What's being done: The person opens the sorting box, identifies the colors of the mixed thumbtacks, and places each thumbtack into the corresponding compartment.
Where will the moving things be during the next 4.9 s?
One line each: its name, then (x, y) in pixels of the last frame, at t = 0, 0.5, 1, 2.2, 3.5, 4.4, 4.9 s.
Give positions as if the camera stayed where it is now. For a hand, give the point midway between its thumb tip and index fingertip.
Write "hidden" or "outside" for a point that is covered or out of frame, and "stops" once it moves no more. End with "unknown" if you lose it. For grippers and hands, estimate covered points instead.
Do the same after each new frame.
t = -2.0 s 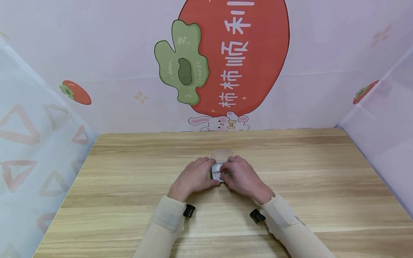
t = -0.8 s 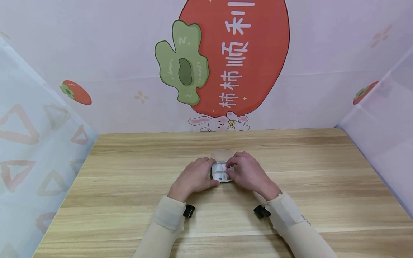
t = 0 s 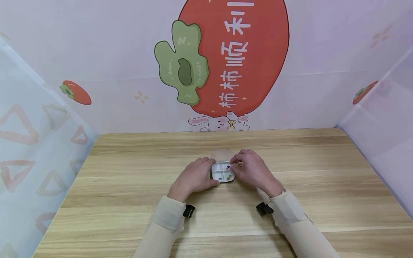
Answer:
right hand: (228, 167) (231, 166) (233, 165) (238, 164) (238, 167) stops

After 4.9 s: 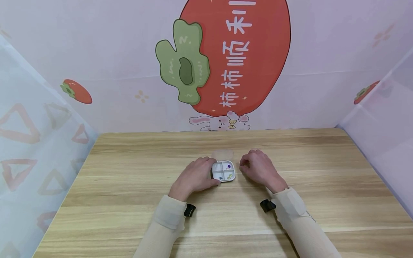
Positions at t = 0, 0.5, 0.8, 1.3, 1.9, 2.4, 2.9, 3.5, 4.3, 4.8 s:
pale blue thumbtack: hidden hidden hidden hidden hidden hidden hidden (236, 165) (231, 166) (227, 168)
right hand: (238, 168) (238, 168) (238, 168) (239, 168) (238, 168) (238, 167) (237, 166) (235, 167) (230, 167) (225, 169)

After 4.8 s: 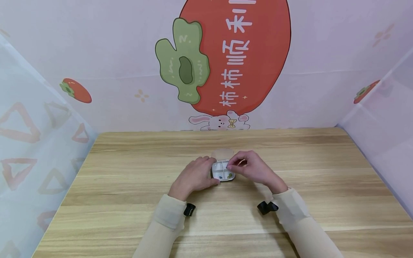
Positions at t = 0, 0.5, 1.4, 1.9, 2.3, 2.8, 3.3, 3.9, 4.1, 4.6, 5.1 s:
pale blue thumbtack: (227, 167) (224, 168) (222, 172) (221, 173) (220, 175) hidden hidden hidden hidden hidden hidden
right hand: (225, 169) (222, 170) (219, 174) stops

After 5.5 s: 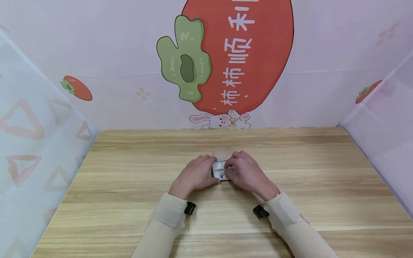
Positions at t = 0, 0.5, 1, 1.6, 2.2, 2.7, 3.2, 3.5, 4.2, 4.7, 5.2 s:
right hand: (222, 172) (228, 167) (234, 164) (238, 163) stops

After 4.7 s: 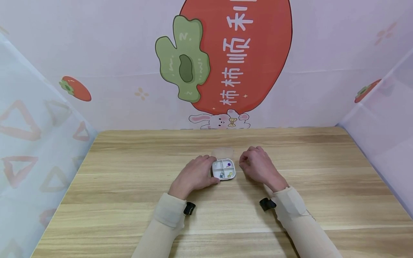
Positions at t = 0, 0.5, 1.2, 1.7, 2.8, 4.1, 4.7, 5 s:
small light-colored thumbtack: hidden hidden (236, 163) (234, 162) (234, 163) (230, 164) (226, 165) (225, 167)
right hand: (239, 165) (238, 164) (234, 163) (234, 163) (232, 164) (228, 165) (224, 167) (224, 169)

